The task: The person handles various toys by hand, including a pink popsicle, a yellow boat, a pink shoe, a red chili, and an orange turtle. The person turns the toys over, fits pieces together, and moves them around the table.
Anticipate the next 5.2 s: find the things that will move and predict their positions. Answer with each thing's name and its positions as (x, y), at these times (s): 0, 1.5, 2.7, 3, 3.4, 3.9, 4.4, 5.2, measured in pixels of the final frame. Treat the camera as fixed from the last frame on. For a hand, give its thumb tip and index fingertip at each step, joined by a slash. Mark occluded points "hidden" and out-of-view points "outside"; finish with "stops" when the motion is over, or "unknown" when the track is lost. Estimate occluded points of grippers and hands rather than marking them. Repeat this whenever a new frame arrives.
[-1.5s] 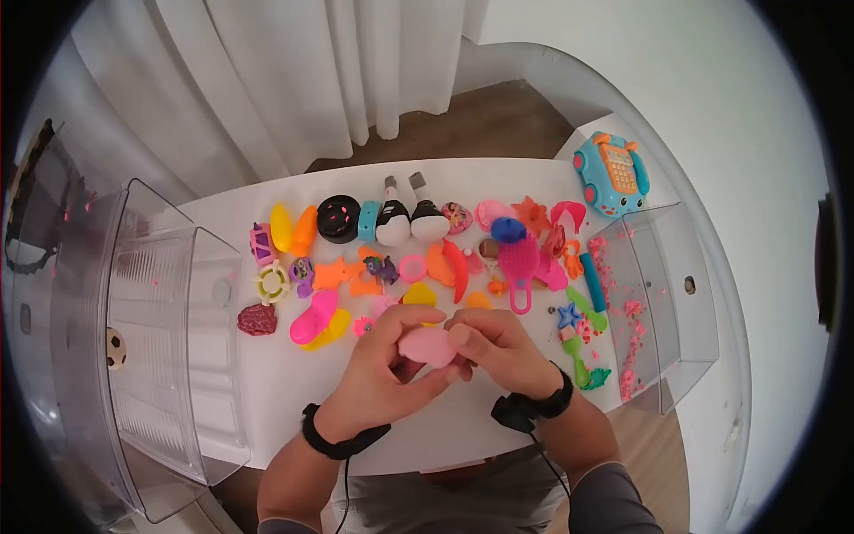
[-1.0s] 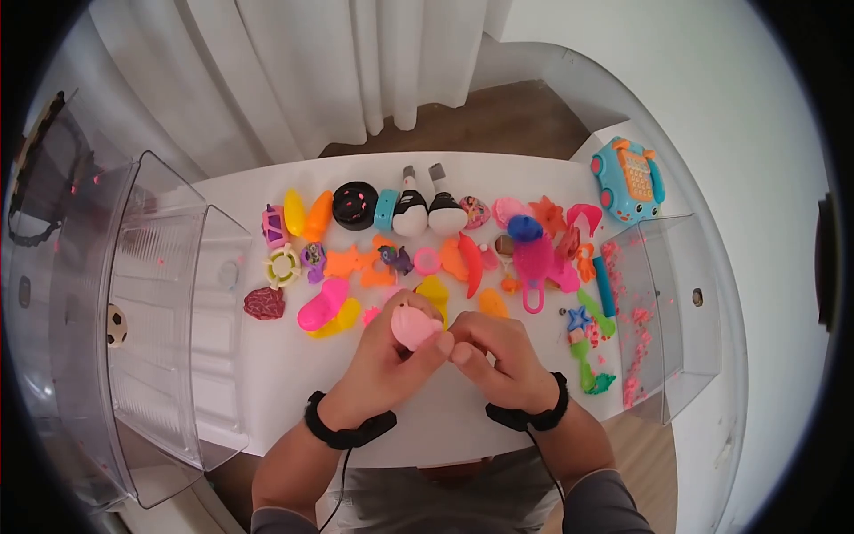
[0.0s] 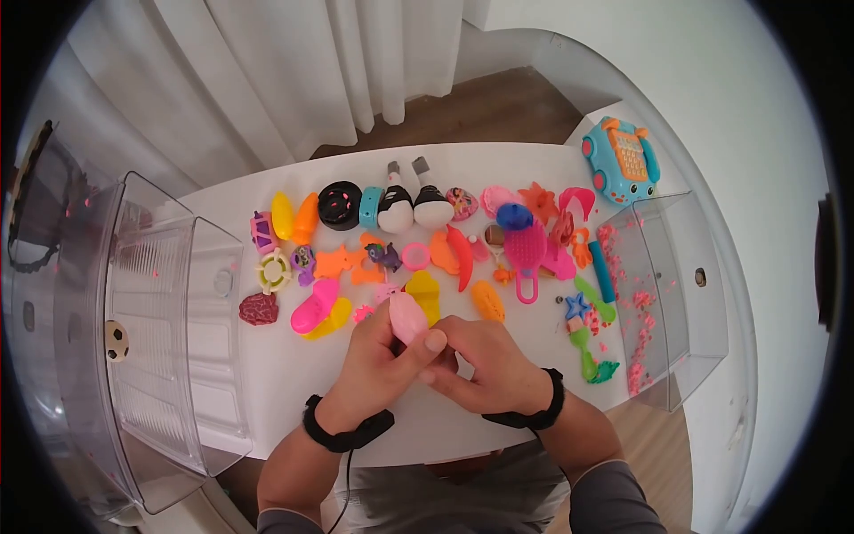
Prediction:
pale pink toy fish: (407, 318) (418, 321) (466, 286) (454, 312) stops
hot pink toy hairbrush: (524, 254) (524, 254) (524, 254) (524, 254) (527, 246) (524, 267) (519, 285) (469, 330)
left hand: (446, 337)/(427, 331) (409, 319)/(423, 298) (359, 281)/(385, 303) (395, 307)/(390, 336) (430, 342)/(411, 356) (433, 336)/(417, 350) (440, 335)/(434, 347) (439, 345)/(452, 301)
right hand: (425, 373)/(430, 351) (461, 311)/(458, 330) (482, 313)/(498, 311) (493, 298)/(508, 293) (520, 279)/(556, 271) (535, 306)/(558, 302) (549, 314)/(561, 301) (528, 317)/(523, 343)

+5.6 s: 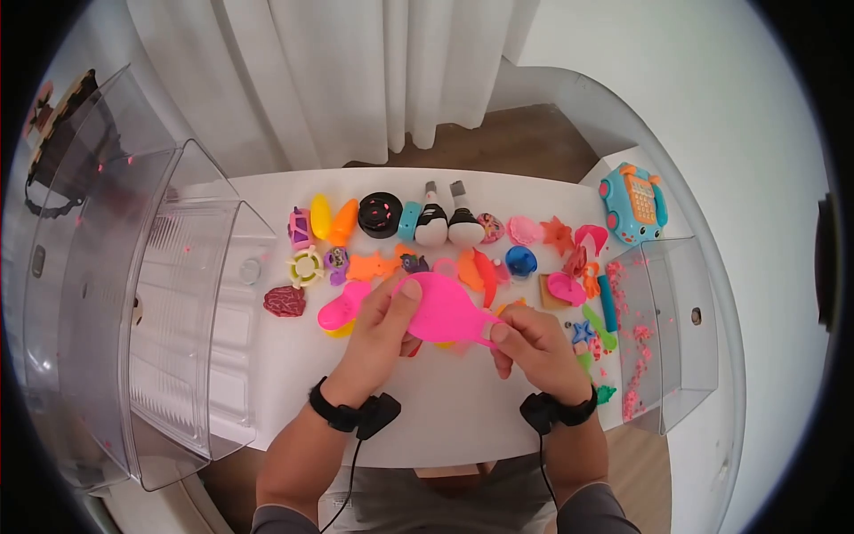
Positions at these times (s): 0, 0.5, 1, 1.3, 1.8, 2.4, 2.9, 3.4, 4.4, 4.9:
hot pink toy hairbrush: (446, 311) (436, 294) (409, 309) (375, 269) (212, 248) (193, 239) stops
translucent blue toy cup: (520, 260) (520, 260) (520, 260) (520, 260) (520, 260) (520, 260) (520, 260) (514, 259) (484, 317) (407, 290)
left hand: (416, 281)/(435, 297) (390, 281)/(409, 265) (368, 288)/(390, 256) (323, 262)/(335, 255) (348, 261)/(344, 245) (334, 255)/(346, 253) (367, 274)/(379, 274) (384, 282)/(395, 282) (449, 333)/(450, 291) (443, 322)/(424, 266)
right hand: (492, 330)/(489, 344) (495, 322)/(486, 296) (474, 334)/(473, 345) (450, 292)/(452, 311) (256, 246)/(267, 264) (387, 222)/(376, 212) (536, 296)/(544, 286) (524, 293)/(535, 262) (516, 304)/(499, 289) (526, 298)/(524, 294)

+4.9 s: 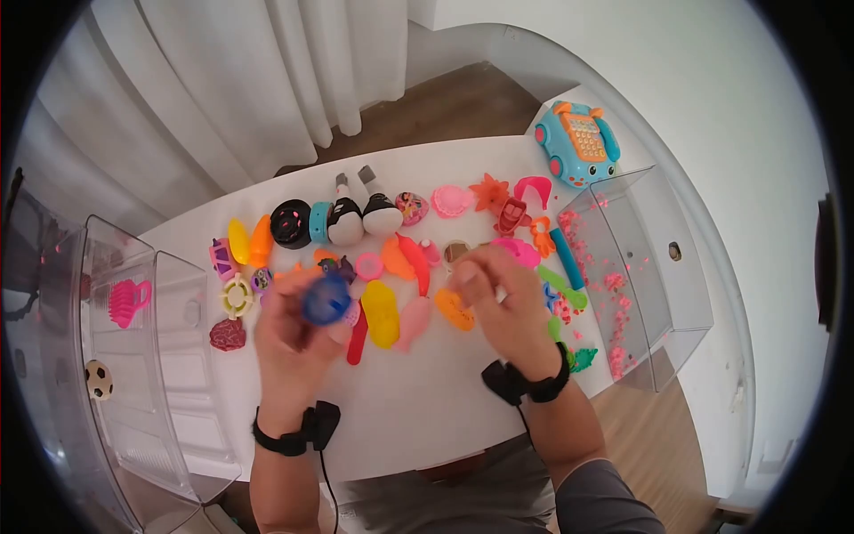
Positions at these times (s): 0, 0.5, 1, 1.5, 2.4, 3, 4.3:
translucent blue toy cup: (326, 300) (381, 333) (495, 245) stops
pink strawberry popsicle toy: (346, 311) (346, 311) (346, 311) (346, 311) (346, 311) (346, 311) (390, 310)
yellow toy boat: (380, 314) (380, 314) (380, 314) (380, 314) (380, 314) (388, 307) (413, 339)
red toy knife: (358, 338) (358, 338) (358, 338) (358, 338) (358, 338) (353, 333) (415, 355)
left hand: (360, 331)/(327, 275) (393, 363)/(380, 309) (298, 290)/(305, 288) (267, 292)/(272, 285) (282, 294)/(287, 288) (283, 290)/(288, 284) (333, 307)/(336, 294)
right hand: (453, 282)/(451, 277) (408, 342)/(413, 331) (508, 246)/(517, 236) (418, 344)/(411, 315) (382, 351)/(363, 310) (388, 344)/(367, 310) (394, 320)/(405, 309)

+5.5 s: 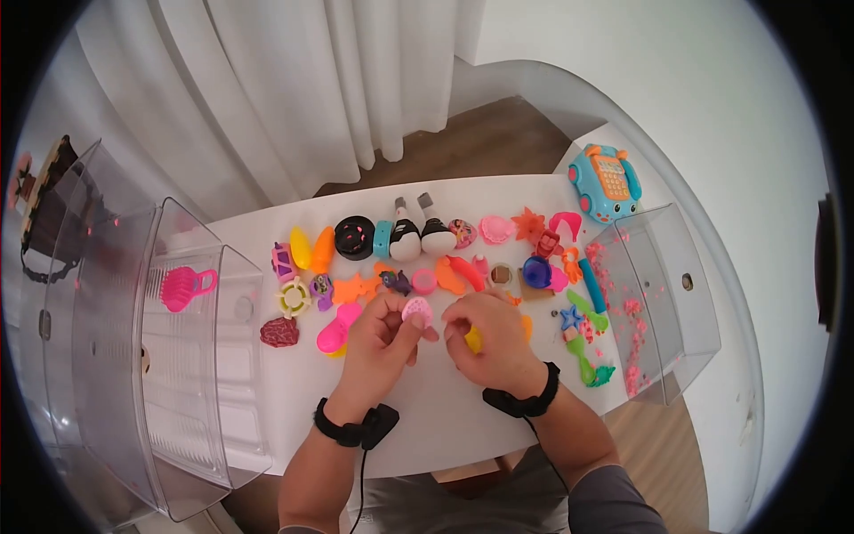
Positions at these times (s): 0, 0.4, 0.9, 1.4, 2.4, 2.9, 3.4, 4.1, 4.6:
pink strawberry popsicle toy: (416, 312) (431, 320) (450, 315) (448, 322) (431, 338) (431, 344) (427, 350) stops
left hand: (422, 314)/(421, 312) (442, 331)/(439, 322) (437, 328)/(455, 354) (439, 335)/(433, 335) (454, 360)/(446, 319) (457, 362)/(446, 324) (453, 361)/(446, 345) (452, 361)/(451, 305) (455, 362)/(453, 308)
right hand: (450, 335)/(440, 316) (449, 323)/(448, 301) (464, 306)/(462, 296) (474, 305)/(463, 316) (446, 331)/(463, 346) (450, 330)/(458, 335) (444, 338)/(455, 340) (442, 345)/(451, 341) (444, 349)/(451, 344)

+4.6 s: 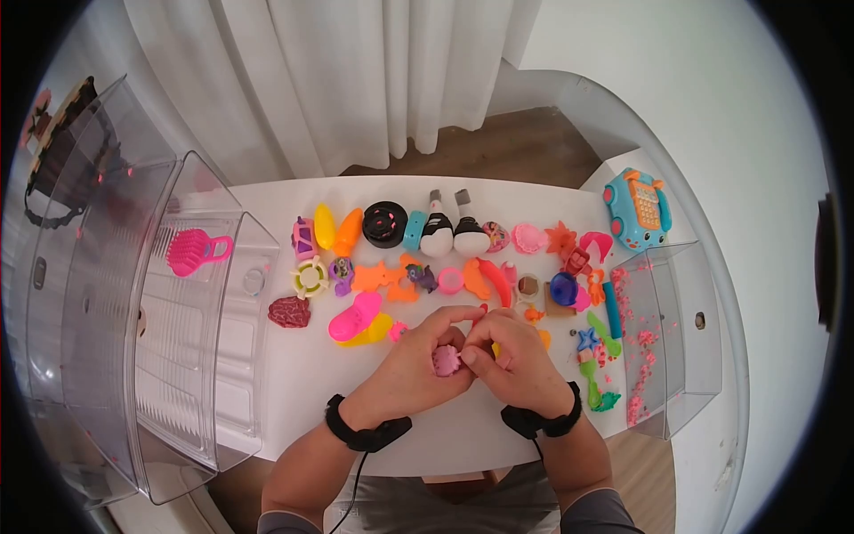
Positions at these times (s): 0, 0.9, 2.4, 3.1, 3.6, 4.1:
pink strawberry popsicle toy: (446, 359) (448, 361) (450, 363) (451, 362) (465, 329) (463, 327)
left hand: (475, 370)/(482, 314) (473, 370)/(484, 319) (475, 372)/(483, 318) (473, 379)/(486, 316) (464, 342)/(458, 323) (459, 335)/(457, 324)
right hand: (466, 355)/(475, 351) (469, 343)/(486, 358) (474, 353)/(485, 359) (469, 362)/(479, 357) (467, 353)/(472, 348) (475, 355)/(475, 297)

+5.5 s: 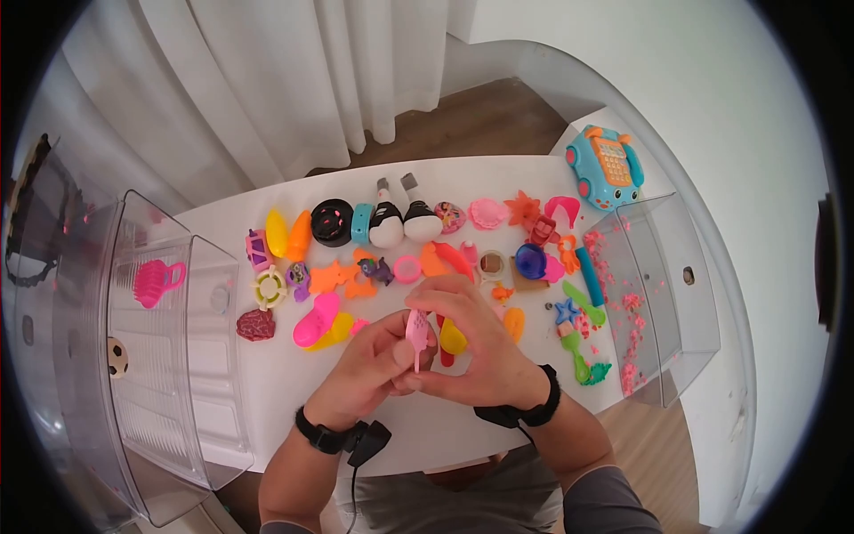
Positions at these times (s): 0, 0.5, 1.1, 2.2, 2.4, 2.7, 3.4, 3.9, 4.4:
left hand: (401, 343)/(433, 339) (396, 319)/(426, 313) (382, 310)/(446, 328) (400, 315)/(415, 320) (378, 318)/(431, 327) (397, 330)/(433, 335) (388, 320)/(431, 327) (380, 315)/(426, 323) (400, 326)/(430, 333)
right hand: (413, 379)/(413, 301) (414, 374)/(415, 298) (408, 382)/(405, 302) (416, 355)/(420, 288) (416, 360)/(413, 293) stops

